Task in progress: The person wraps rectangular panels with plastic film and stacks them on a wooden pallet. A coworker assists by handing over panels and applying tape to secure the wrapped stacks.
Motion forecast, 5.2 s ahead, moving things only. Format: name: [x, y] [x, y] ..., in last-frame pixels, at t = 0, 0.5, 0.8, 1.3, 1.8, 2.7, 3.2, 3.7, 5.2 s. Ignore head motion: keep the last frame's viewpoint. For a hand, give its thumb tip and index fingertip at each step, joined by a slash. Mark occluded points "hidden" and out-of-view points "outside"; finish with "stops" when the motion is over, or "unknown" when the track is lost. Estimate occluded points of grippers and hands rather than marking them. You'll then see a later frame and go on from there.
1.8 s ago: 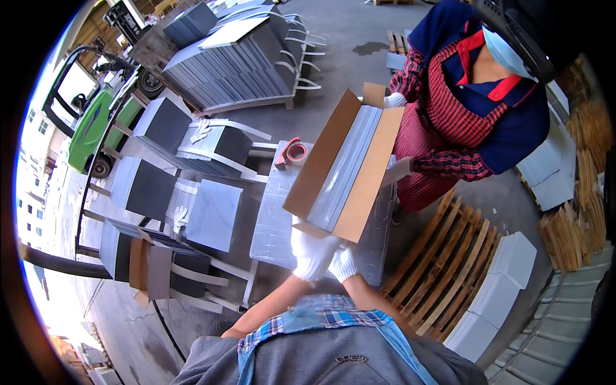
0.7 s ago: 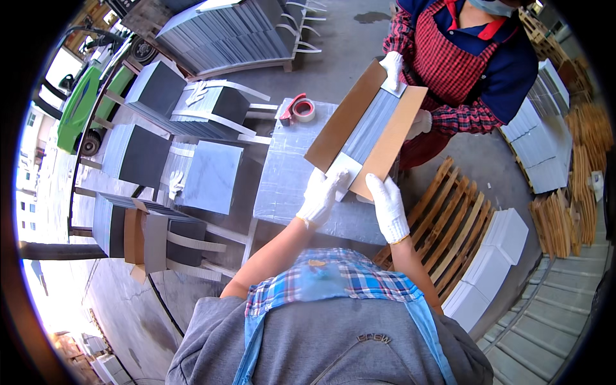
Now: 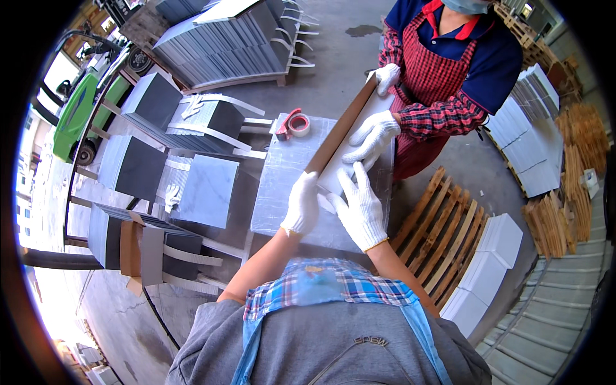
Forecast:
white cardboard box of panels: [354, 140] [365, 139] [362, 144] [356, 147] [358, 141] [363, 152] [361, 155] [360, 164] [364, 147]
left hand: [319, 175]/[322, 166] [343, 187]/[342, 158] [349, 197]/[341, 159] [346, 192]/[342, 161] [348, 196]/[345, 165] [379, 145]/[379, 133] [375, 133]/[376, 129] [378, 130]/[378, 128] [373, 151]/[368, 122]
right hand: [332, 197]/[343, 170] [341, 198]/[359, 176] [340, 202]/[362, 172] [355, 189]/[360, 167] [356, 160]/[357, 157] [358, 179]/[369, 169] [319, 195]/[350, 185] [325, 206]/[337, 201] [332, 182]/[364, 184]

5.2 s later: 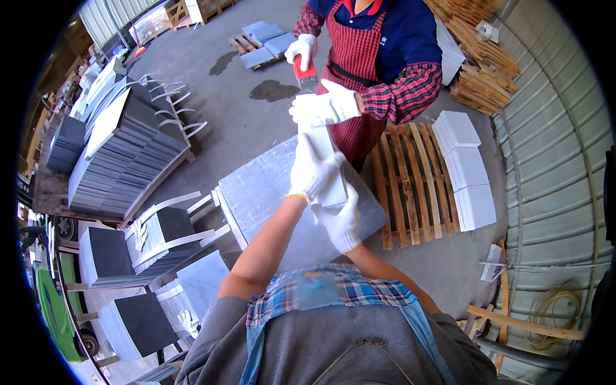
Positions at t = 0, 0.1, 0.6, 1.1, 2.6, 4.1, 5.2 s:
white cardboard box of panels: [322, 154] [324, 153] [317, 151] [319, 153] [343, 182] [465, 166] [466, 166]
left hand: [333, 152]/[309, 132] [342, 164]/[309, 132] [339, 162]/[308, 133] [311, 190]/[323, 191] [311, 208]/[310, 208] [457, 201]/[456, 197] [466, 173]/[460, 179]
right hand: [321, 201]/[343, 182] [329, 196]/[340, 183] [314, 207]/[347, 171] [322, 201]/[348, 165] [387, 200]/[379, 202] [487, 168]/[484, 177] [483, 180]/[481, 184]

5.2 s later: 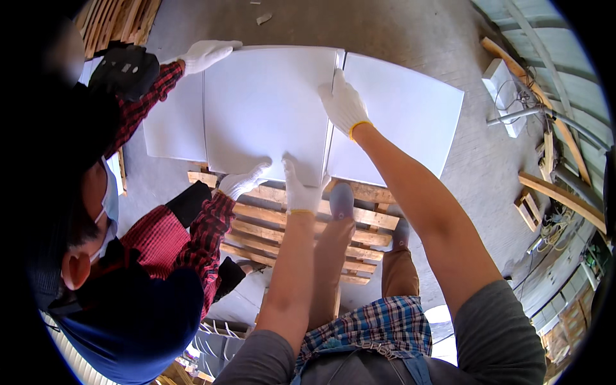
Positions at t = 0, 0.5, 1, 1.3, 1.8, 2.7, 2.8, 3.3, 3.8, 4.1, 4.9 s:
white cardboard box of panels: [269, 111] [271, 108] [270, 108] [257, 105] stops
gray marbled square panel: [343, 378] [343, 378] [343, 378] [343, 378] [343, 378] [343, 378] [343, 378] [343, 378] [343, 378] [343, 378] [342, 364]
left hand: [285, 161]/[300, 156] [285, 155]/[298, 149] [285, 153]/[297, 147] [310, 196]/[322, 200] [334, 304]/[341, 304] [383, 367]/[384, 357] [394, 367]/[398, 358] [415, 363]/[420, 353] outside/[387, 378] [377, 378]/[377, 377] [357, 360]/[360, 351]
right hand: [323, 88]/[335, 82] [318, 71]/[335, 51] [326, 56]/[335, 41] [383, 183]/[389, 166] [450, 256]/[451, 237] [383, 312]/[380, 301] [374, 329]/[370, 320] [364, 329]/[357, 320] [346, 372]/[344, 366] [350, 384]/[348, 378] [353, 384]/[352, 377]

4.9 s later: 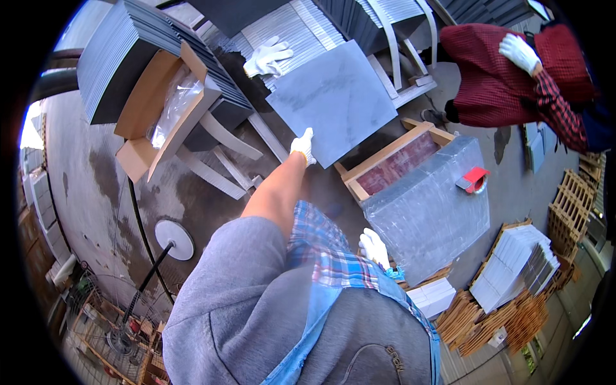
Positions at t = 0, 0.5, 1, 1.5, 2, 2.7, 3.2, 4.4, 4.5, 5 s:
red tape dispenser: [473, 181] [473, 181] [473, 181] [475, 172] [481, 221] stops
gray marbled square panel: [332, 101] [332, 99] [345, 107] [422, 203] [458, 216] [433, 189] stops
clear plastic film sheet: hidden hidden hidden hidden hidden hidden hidden [172, 105] [181, 99] [177, 88]
left hand: [309, 128]/[309, 137] [319, 129]/[319, 131] [327, 126]/[328, 120] [382, 219]/[373, 194] [434, 230]/[433, 216] [407, 229]/[402, 231] [338, 222]/[328, 222] [174, 117]/[170, 122] [176, 105]/[165, 109] [173, 94]/[173, 98]
right hand: [362, 237]/[364, 232] [361, 229]/[362, 223] [379, 222]/[378, 216] [465, 170]/[469, 173] [475, 227]/[486, 225] [437, 225]/[450, 219] [393, 163]/[412, 148] [344, 186]/[356, 168] [350, 196]/[360, 178] [347, 184]/[356, 170]

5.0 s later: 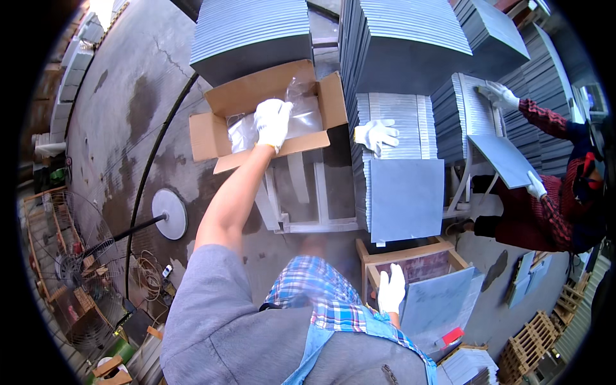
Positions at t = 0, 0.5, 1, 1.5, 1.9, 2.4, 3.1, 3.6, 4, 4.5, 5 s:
clear plastic film sheet: [296, 106] [384, 186] [441, 264] [396, 284] [403, 287] [451, 313] [454, 306] [441, 306] [444, 298] [451, 297] [450, 299]
left hand: [290, 108]/[285, 111] [360, 212]/[358, 207] [397, 248]/[384, 222] [418, 262]/[415, 260] [433, 251]/[430, 250] [490, 287]/[486, 284] [426, 315]/[433, 318] [434, 310]/[449, 305] [433, 310]/[449, 302] [431, 319]/[450, 307] [431, 315]/[450, 304]
right hand: [384, 274]/[393, 266] [397, 217]/[423, 189] [416, 278]/[420, 274] [395, 305]/[401, 302] [396, 305]/[398, 302] [440, 331]/[443, 329] [418, 319]/[421, 319] [414, 304]/[413, 303] [415, 290]/[414, 286] [458, 300]/[461, 295] [460, 306]/[468, 301]

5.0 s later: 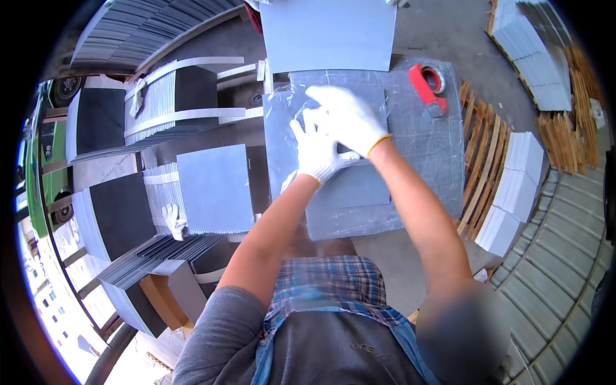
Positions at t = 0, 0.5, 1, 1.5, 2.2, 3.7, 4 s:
clear plastic film sheet: [313, 130] [323, 144] [321, 170] [329, 187] [331, 187] hidden hidden
left hand: [356, 148]/[338, 115] [355, 155]/[340, 115] [353, 156]/[333, 124] [334, 145]/[327, 130] [333, 145]/[325, 134] [274, 180]/[280, 178] [253, 192]/[260, 191]
right hand: [317, 114]/[318, 91] [374, 189]/[381, 142] [373, 184]/[363, 167] [361, 172]/[384, 167] [367, 176]/[368, 178] [396, 193]/[397, 179] [409, 202]/[410, 191]

